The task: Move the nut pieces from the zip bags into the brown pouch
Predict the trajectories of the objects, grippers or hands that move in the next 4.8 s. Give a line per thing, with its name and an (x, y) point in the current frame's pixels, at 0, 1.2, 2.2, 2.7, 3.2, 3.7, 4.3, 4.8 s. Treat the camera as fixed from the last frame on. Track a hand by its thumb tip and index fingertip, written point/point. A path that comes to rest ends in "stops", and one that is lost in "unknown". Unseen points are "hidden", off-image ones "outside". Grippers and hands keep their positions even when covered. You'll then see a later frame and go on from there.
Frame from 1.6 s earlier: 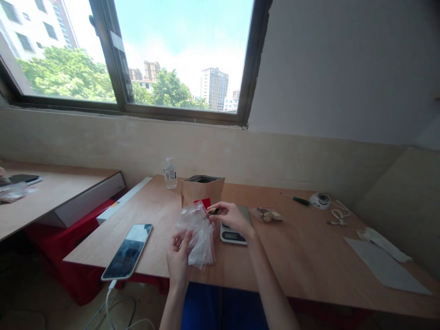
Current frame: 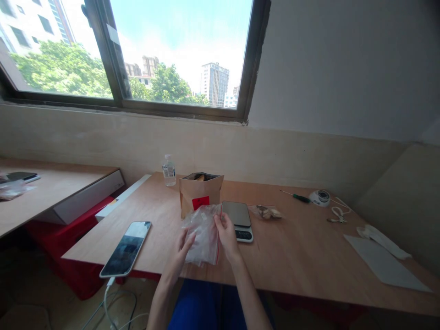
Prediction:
clear zip bag with red seal: (201, 231) (196, 232) (198, 241) stops
clear zip bag with red seal: (266, 212) (262, 215) (231, 259) (229, 246) (229, 236) (228, 234) (250, 241) (239, 238)
left hand: (194, 234)/(195, 229) (207, 235)/(209, 230) (227, 240)/(226, 248) (232, 246)/(234, 253) (234, 244)/(237, 252) (232, 242)/(232, 253) (234, 247)/(230, 260) (219, 241)/(231, 230)
right hand: (216, 215)/(215, 217) (276, 214)/(273, 212) (227, 249)/(227, 247) (236, 249)/(231, 257) (239, 242)/(236, 245) (236, 243)/(235, 249) (276, 231)/(275, 234) (263, 228)/(261, 229)

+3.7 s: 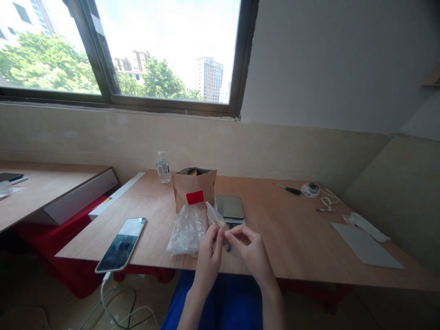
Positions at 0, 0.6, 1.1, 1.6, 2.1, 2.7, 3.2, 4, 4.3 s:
clear zip bag with red seal: (219, 225) (240, 230) (231, 228) (208, 223) (198, 220) (188, 216) (188, 217) (193, 214) (189, 212)
dark nut piece: hidden hidden hidden (209, 228) (214, 217) (190, 159) (197, 175) hidden hidden
small tan nut piece: hidden hidden hidden hidden hidden hidden hidden (193, 212) (202, 202)
round pale nut piece: hidden hidden hidden hidden hidden (185, 231) (184, 232) (192, 226) (182, 223)
left hand: (224, 232)/(224, 243) (225, 237)/(222, 249) (211, 232)/(224, 221) (196, 226)/(199, 219) unknown
right hand: (227, 233)/(226, 238) (265, 220)/(265, 224) (253, 218)/(251, 219) (206, 238)/(199, 217) (206, 224)/(204, 212) (189, 163)/(190, 155) (190, 173)/(189, 177) (190, 223)/(185, 213) (198, 207)/(198, 201)

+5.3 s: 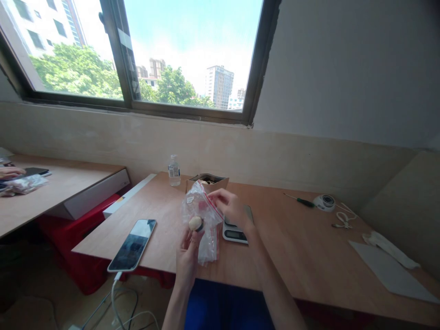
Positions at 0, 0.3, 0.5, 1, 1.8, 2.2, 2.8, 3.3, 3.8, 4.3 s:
clear zip bag with red seal: (201, 210) (205, 220) (200, 218) (199, 231) (200, 239) stops
round pale nut piece: (196, 224) (203, 223) (217, 203) (205, 182) hidden hidden hidden hidden hidden hidden
left hand: (196, 232)/(194, 220) (200, 235)/(198, 225) (191, 232)/(189, 224) (186, 232)/(179, 221) (191, 248)/(194, 237) (188, 244)/(193, 237) (148, 239)/(124, 242) (151, 235)/(130, 237) (172, 231)/(164, 225) (213, 240)/(215, 230)
right hand: (213, 198)/(206, 198) (204, 226)/(202, 224) (218, 205)/(215, 201) (211, 180)/(207, 178) (197, 236)/(197, 222) (200, 235)/(199, 221) (264, 240)/(266, 232) (269, 241)/(270, 234) (269, 242)/(267, 237) (267, 243)/(264, 240)

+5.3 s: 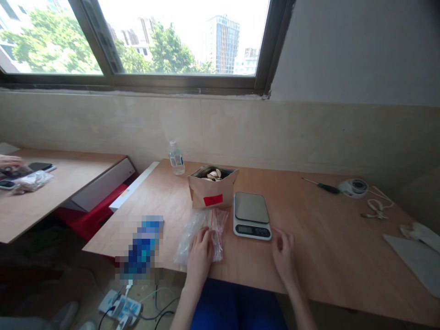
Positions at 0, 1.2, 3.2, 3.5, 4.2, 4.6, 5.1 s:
clear zip bag with red seal: (200, 235) (213, 227) stops
pale nut piece with dark rim: hidden (219, 169) (260, 199) stops
left hand: (208, 242)/(213, 232) (216, 166)/(215, 170) (224, 172)/(219, 175) unknown
right hand: (275, 236)/(271, 230) (280, 237)/(278, 231) stops

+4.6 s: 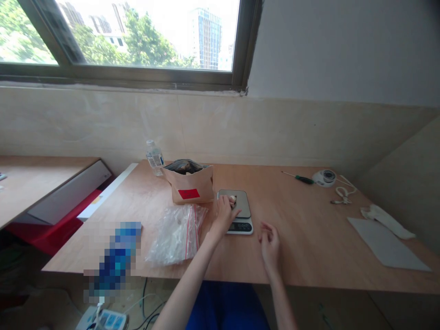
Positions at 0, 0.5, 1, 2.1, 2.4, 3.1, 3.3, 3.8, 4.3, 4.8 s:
round pale nut piece: (226, 202) (221, 204) (221, 204) (242, 208) (240, 203) stops
tan nut pieces: hidden hidden hidden (198, 168) (221, 207) (227, 207) stops
left hand: (238, 209)/(233, 205) (187, 159)/(188, 155) (195, 179)/(198, 177) (200, 176)/(199, 162) (226, 212)/(221, 203) (215, 205)/(218, 200) (183, 187)/(186, 181) (183, 166)/(186, 171) unknown
right hand: (264, 229)/(262, 224) (263, 230)/(261, 224) (257, 228)/(253, 223) (244, 213)/(241, 208) (243, 213)/(241, 207) (261, 227)/(259, 221) stops

